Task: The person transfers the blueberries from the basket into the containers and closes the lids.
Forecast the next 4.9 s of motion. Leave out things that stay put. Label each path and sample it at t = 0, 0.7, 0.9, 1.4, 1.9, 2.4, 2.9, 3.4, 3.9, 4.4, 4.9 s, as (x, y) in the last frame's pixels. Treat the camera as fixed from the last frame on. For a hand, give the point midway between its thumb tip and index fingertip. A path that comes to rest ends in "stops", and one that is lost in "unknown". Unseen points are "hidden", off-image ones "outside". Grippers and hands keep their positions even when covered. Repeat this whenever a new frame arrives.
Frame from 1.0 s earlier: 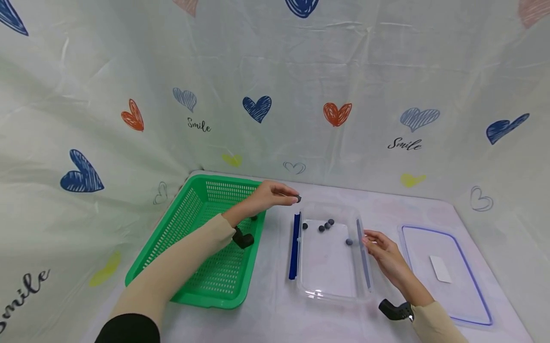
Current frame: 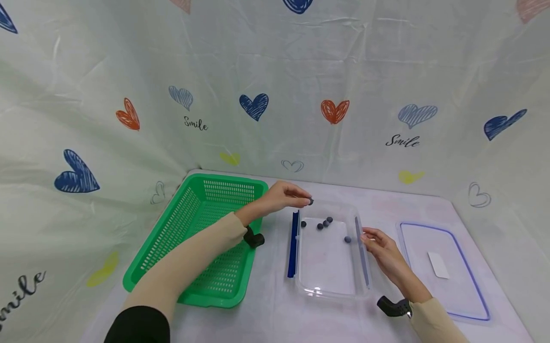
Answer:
dark blueberry: (311, 201) (315, 211) (337, 242) stops
left hand: (308, 201) (313, 206) (311, 206) (305, 199) (292, 191) (277, 184) (263, 184) (250, 192) (240, 194) (240, 200) (240, 203)

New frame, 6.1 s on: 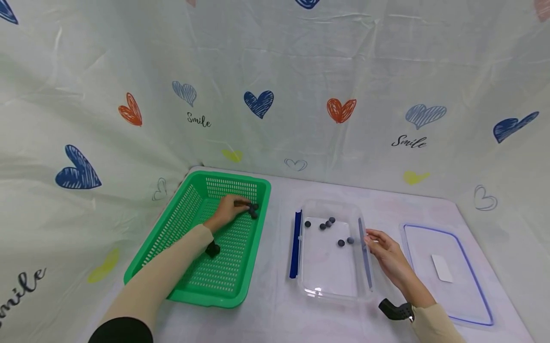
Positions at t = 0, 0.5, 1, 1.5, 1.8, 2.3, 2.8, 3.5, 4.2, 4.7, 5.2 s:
dark blueberry: (250, 205) (249, 205) (249, 205) (242, 203) (241, 202) (239, 196) (238, 191) (246, 185) (257, 181) (270, 181) (284, 183)
left hand: (246, 205) (246, 206) (245, 206) (239, 205) (237, 204) (235, 198) (233, 193) (241, 187) (253, 183) (265, 182) (281, 184)

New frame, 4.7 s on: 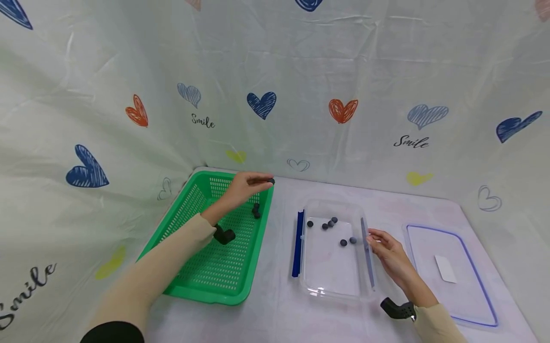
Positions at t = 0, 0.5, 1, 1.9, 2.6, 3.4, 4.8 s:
dark blueberry: (272, 180) (286, 182) (297, 186) (312, 196) (320, 205) (307, 242) (307, 242)
left hand: (267, 182) (283, 184) (295, 187) (311, 199) (319, 208) (319, 212) (279, 183)

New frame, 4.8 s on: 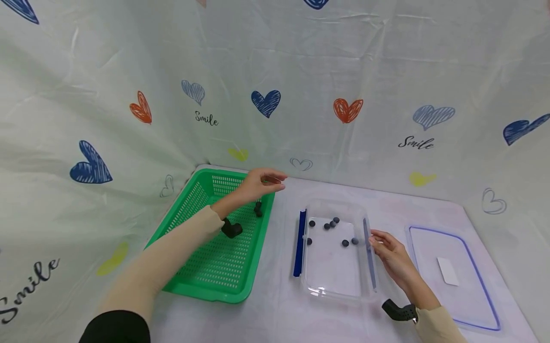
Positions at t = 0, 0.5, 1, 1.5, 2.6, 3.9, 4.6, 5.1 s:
dark blueberry: (260, 213) (260, 213) (260, 213) (260, 213) (260, 213) (258, 212) (254, 202) (256, 195)
left hand: (282, 183) (264, 187) (258, 201) (257, 210) (257, 214) (255, 214) (251, 204) (252, 196)

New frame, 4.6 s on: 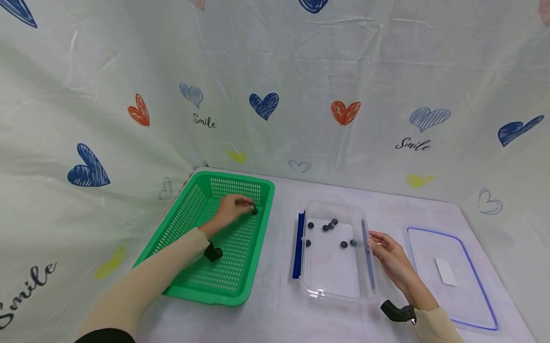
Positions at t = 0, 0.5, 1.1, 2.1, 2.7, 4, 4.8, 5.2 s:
dark blueberry: (253, 204) (255, 197) (259, 191) (289, 190) (309, 199) (326, 205) (332, 218) (331, 223)
left hand: (249, 206) (251, 198) (254, 193) (283, 191) (304, 200) (320, 207) (324, 219) (325, 220)

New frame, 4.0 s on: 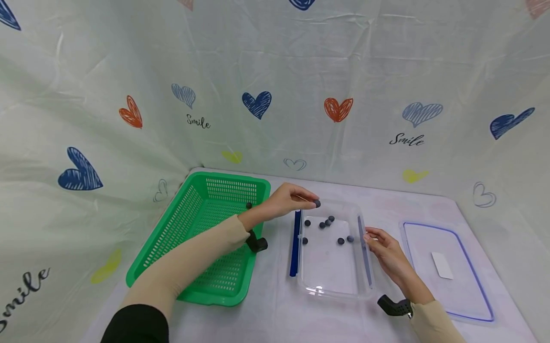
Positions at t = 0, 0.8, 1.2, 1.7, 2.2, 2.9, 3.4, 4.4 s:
dark blueberry: (317, 203) (323, 215) (323, 221) (338, 221) stops
left hand: (315, 204) (319, 216) (320, 218) (316, 209) (296, 189) (267, 181) (250, 184) (245, 203)

